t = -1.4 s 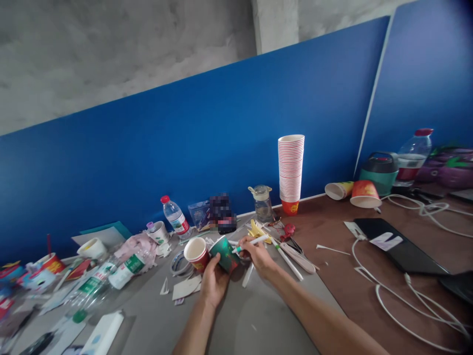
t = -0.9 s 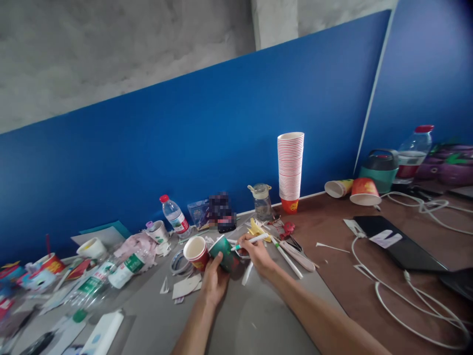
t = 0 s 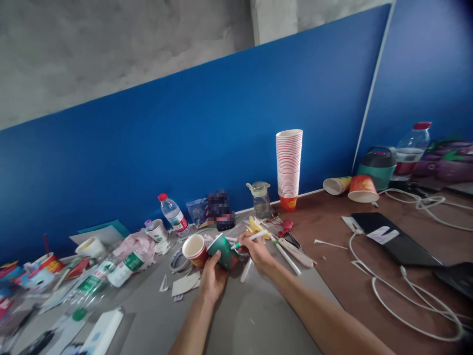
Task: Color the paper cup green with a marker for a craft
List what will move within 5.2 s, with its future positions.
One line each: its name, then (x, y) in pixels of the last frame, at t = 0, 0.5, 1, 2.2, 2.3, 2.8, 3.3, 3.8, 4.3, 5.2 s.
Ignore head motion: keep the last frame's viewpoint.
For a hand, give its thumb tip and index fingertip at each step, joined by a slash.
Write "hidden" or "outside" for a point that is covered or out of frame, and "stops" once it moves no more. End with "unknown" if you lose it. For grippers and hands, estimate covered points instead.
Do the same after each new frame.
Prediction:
right hand: (239, 239)/(240, 244) (240, 239)/(240, 240) (238, 241)/(239, 244) (236, 246)/(236, 250) (237, 245)/(236, 250) (236, 246)/(236, 251) (235, 248)/(235, 253) (234, 247)/(235, 253) (235, 246)/(234, 252) (235, 242)/(235, 247)

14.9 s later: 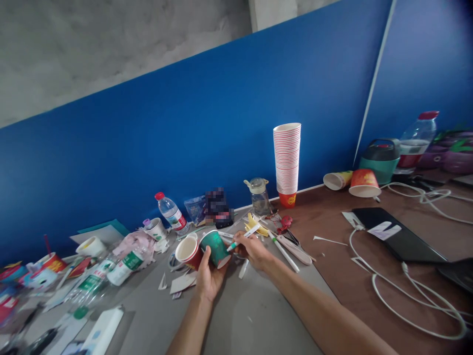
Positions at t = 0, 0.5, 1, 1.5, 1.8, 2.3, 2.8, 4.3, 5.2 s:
right hand: (235, 241)/(235, 242) (230, 243)/(232, 247) (229, 247)/(231, 252) (230, 247)/(232, 251) (230, 245)/(233, 249) (230, 244)/(233, 249) (229, 245)/(231, 250) (230, 242)/(233, 246) (228, 241)/(231, 246)

